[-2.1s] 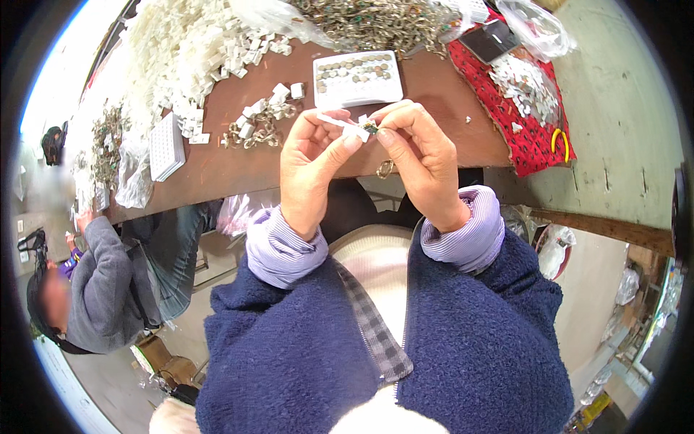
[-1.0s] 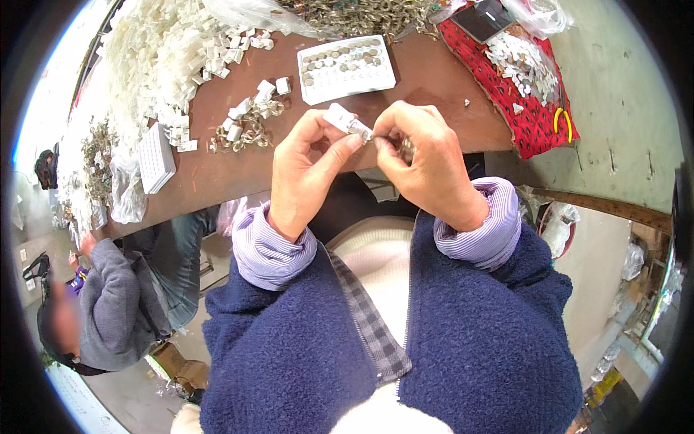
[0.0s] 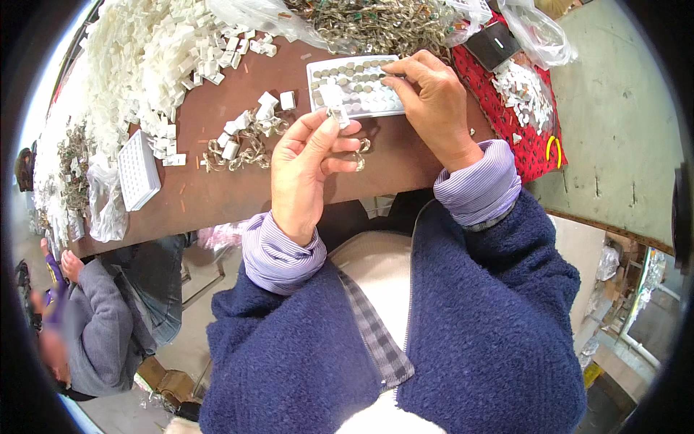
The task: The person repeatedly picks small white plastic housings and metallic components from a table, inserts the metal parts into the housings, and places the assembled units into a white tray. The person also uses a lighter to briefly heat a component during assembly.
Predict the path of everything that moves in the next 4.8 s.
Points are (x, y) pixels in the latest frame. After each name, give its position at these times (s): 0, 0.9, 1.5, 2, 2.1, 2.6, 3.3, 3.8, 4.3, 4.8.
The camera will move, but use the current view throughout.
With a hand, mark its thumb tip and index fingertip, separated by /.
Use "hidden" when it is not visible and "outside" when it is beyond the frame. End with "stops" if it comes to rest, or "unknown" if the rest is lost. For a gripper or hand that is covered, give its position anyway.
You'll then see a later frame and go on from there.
white plastic battery housing: (336, 109) (393, 136) (324, 118) (387, 142) (396, 144) (406, 154) (473, 149) (466, 128) (461, 152) (414, 147)
coiled LED wire with green circuit board: (361, 153) (404, 161) (345, 156) (369, 170) (374, 173) (398, 188) (466, 173) (457, 176) (446, 180) (416, 170)
small white pull tab: hidden hidden hidden hidden hidden hidden hidden (517, 122) (477, 153) hidden
left hand: (327, 123)/(335, 111) (391, 149)/(392, 125) (320, 131)/(328, 124) (394, 156)/(390, 135) (404, 159)/(401, 138) (395, 161)/(404, 148) (468, 142)/(470, 148) (467, 137)/(469, 117) (457, 153)/(462, 142) (411, 158)/(417, 151)
right hand: (389, 80)/(389, 71) (408, 144)/(408, 132) (370, 83)/(368, 79) (401, 147)/(408, 135) (412, 150)/(414, 137) (422, 144)/(429, 138) (482, 168)/(493, 161) (517, 121)/(522, 122) (480, 156)/(483, 154) (425, 157)/(433, 151)

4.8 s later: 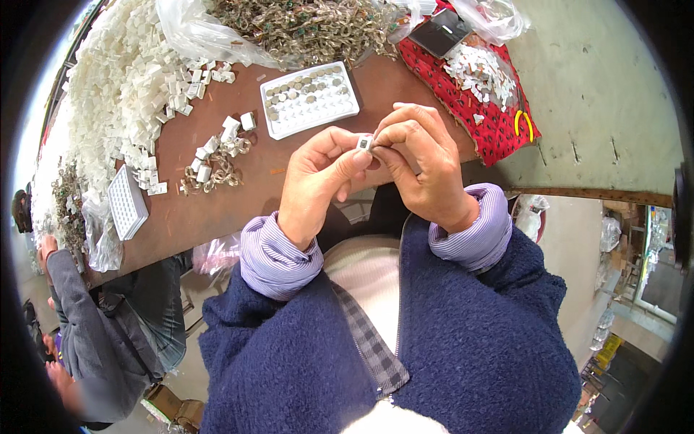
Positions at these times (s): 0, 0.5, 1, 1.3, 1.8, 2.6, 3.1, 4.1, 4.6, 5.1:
white plastic battery housing: (363, 143) (342, 130) (342, 167) hidden hidden (260, 198) (289, 194) (292, 171) (294, 161) (292, 162)
coiled LED wire with green circuit board: (369, 165) (333, 160) hidden hidden hidden hidden hidden hidden hidden hidden
white plastic battery housing: hidden hidden hidden hidden hidden (287, 155) (320, 156) (350, 139) (303, 119) (299, 115)
coiled LED wire with green circuit board: hidden (387, 53) (395, 120) (382, 141) (350, 168) (292, 182) (332, 174) (361, 181) (322, 149) (323, 147)
left hand: (360, 154)/(368, 147) (323, 122)/(348, 115) (358, 131)/(356, 111) (338, 148)/(339, 136) (331, 175)/(330, 156) (290, 175)/(279, 149) (328, 181)/(314, 163) (346, 155)/(345, 148) (295, 124)/(301, 119) (288, 123)/(300, 114)
right hand: (375, 151)/(380, 143) (398, 50)/(401, 48) (415, 130)/(418, 128) (398, 145)/(403, 136) (359, 170)/(358, 168) (308, 186)/(308, 182) (337, 177)/(345, 179) (363, 164)/(364, 160) (352, 94)/(350, 87) (346, 82)/(341, 74)

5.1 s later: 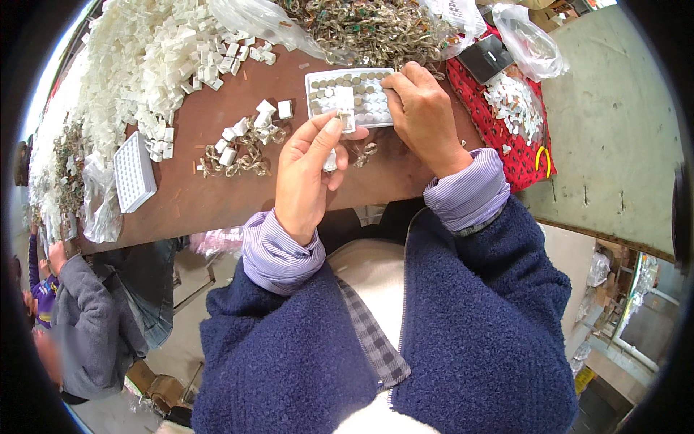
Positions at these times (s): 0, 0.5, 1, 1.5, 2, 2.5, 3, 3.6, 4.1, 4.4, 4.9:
white plastic battery housing: (330, 162) (359, 165) (316, 174) (334, 182) (353, 191) (371, 199) (430, 196) (435, 188) (438, 180) (440, 176) (443, 191)
white plastic battery housing: (346, 115) (386, 142) (322, 128) (359, 145) (393, 146) (402, 170) (458, 171) (458, 152) (474, 151) (465, 152) (468, 174)
coiled LED wire with green circuit board: (364, 153) (355, 159) (345, 165) (370, 178) (397, 186) (400, 199) hidden hidden hidden (468, 170) (463, 195)
small white pull tab: hidden hidden hidden hidden hidden hidden hidden hidden hidden (511, 141) (476, 173)
left hand: (334, 121)/(346, 114) (389, 158)/(385, 132) (319, 141)/(327, 134) (362, 163)/(363, 141) (389, 160)/(394, 153) (393, 175)/(402, 164) (450, 169)/(454, 170) (457, 153)/(457, 144) (475, 156)/(474, 143) (465, 152)/(467, 146) (466, 164)/(467, 167)
right hand: (392, 89)/(389, 81) (401, 152)/(406, 146) (372, 99)/(365, 91) (372, 149)/(377, 144) (409, 178)/(405, 156) (421, 162)/(431, 158) (457, 184)/(471, 182) (507, 143)/(510, 142) (508, 138)/(509, 131) (514, 138)/(515, 136) (483, 171)/(484, 172)

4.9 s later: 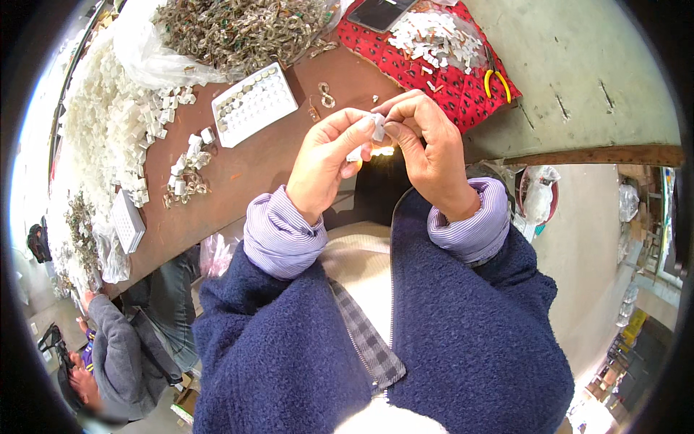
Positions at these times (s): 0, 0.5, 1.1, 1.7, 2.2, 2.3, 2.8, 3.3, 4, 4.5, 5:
white plastic battery housing: (354, 155) (326, 168) (291, 177) hidden hidden hidden hidden hidden hidden hidden hidden
white plastic battery housing: (376, 128) (347, 140) (304, 148) (276, 164) (255, 178) (256, 182) hidden hidden hidden hidden hidden
coiled LED wire with green circuit board: (325, 95) (325, 95) (325, 95) (326, 122) (307, 152) (307, 155) (277, 167) (251, 178) (283, 182) (284, 209) (309, 214)
white plastic battery housing: hidden hidden hidden hidden hidden hidden hidden hidden (251, 161) (240, 160) (266, 160)
left hand: (365, 118)/(377, 120) (339, 134)/(349, 137) (291, 143)/(305, 147) (285, 145)/(283, 139) (284, 154)/(277, 137) (281, 157)/(275, 143) (286, 166)/(282, 149) (152, 195)/(145, 201) (259, 170)/(245, 149) (251, 180)/(238, 162) (275, 186)/(261, 172)
right hand: (392, 117)/(392, 118) (356, 135)/(358, 134) (309, 140)/(309, 140) (330, 110)/(328, 105) (302, 143)/(301, 141) (304, 146)/(301, 141) (307, 158)/(299, 157) (265, 178)/(259, 175) (267, 162)/(263, 165) (264, 176)/(266, 181) (288, 182)/(292, 184)

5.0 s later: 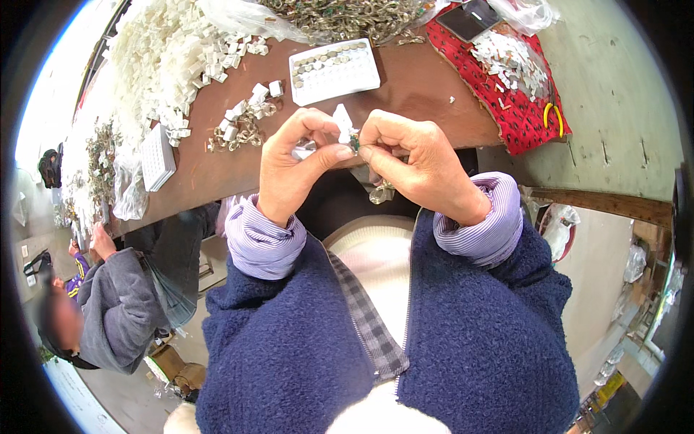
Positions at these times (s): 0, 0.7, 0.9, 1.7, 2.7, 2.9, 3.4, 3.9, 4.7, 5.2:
coiled LED wire with green circuit board: (380, 188) (392, 196) (386, 204) (387, 133) (300, 119) (321, 126) (285, 143) (306, 137) (367, 136) hidden
white plastic battery housing: (345, 125) (358, 128) (352, 135) (344, 124) (285, 100) (310, 107) (278, 101) (301, 112) (372, 105) (422, 108)
silver button cell battery: hidden hidden hidden hidden (295, 86) (307, 104) hidden hidden hidden hidden
left hand: (347, 152)/(337, 135) (359, 156)/(350, 137) (354, 164)/(346, 144) (337, 130)/(345, 127) (280, 109)/(285, 96) (315, 117)/(310, 98) (277, 114)/(283, 105) (304, 120)/(303, 105) (360, 111)/(375, 101) (415, 107)/(424, 110)
right hand: (365, 151)/(370, 154) (379, 156)/(381, 161) (369, 171)/(373, 171) (370, 143)/(374, 135) (307, 86)/(305, 79) (320, 106)/(316, 99) (309, 81)/(306, 75) (303, 105)/(298, 92) (390, 96)/(394, 86) (423, 123)/(437, 116)

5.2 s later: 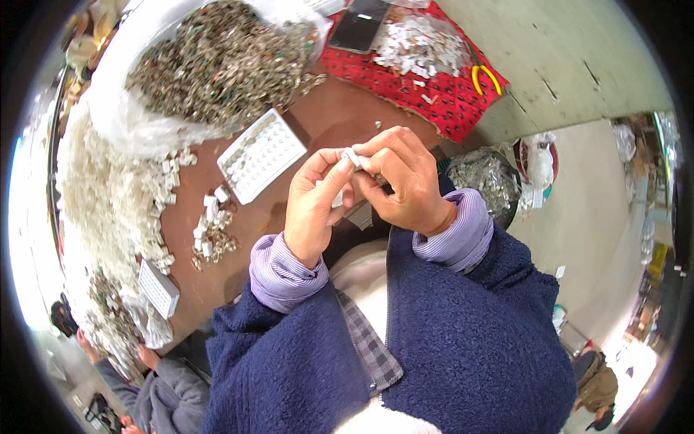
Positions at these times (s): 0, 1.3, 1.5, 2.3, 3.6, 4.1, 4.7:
coiled LED wire with green circuit board: hidden (381, 150) (370, 166) (289, 204) hidden hidden hidden
white plastic battery housing: (351, 158) (358, 129) (358, 139) (280, 169) (273, 210) hidden hidden
coiled LED wire with green circuit board: hidden hidden hidden (309, 87) (324, 173) (299, 198) (246, 235)
small white pull tab: hidden (373, 119) (369, 135) hidden hidden hidden hidden
left hand: (344, 159)/(355, 155) (353, 136)/(357, 119) (353, 146)/(355, 132) (251, 159)/(288, 156) (300, 188)/(290, 170) (195, 232)/(184, 234) (222, 233)/(203, 217)
right hand: (358, 173)/(366, 165) (382, 116)/(384, 110) (376, 135)/(378, 127) (318, 80)/(315, 76) (319, 179)/(313, 174) (307, 197)/(302, 195) (266, 232)/(260, 229)

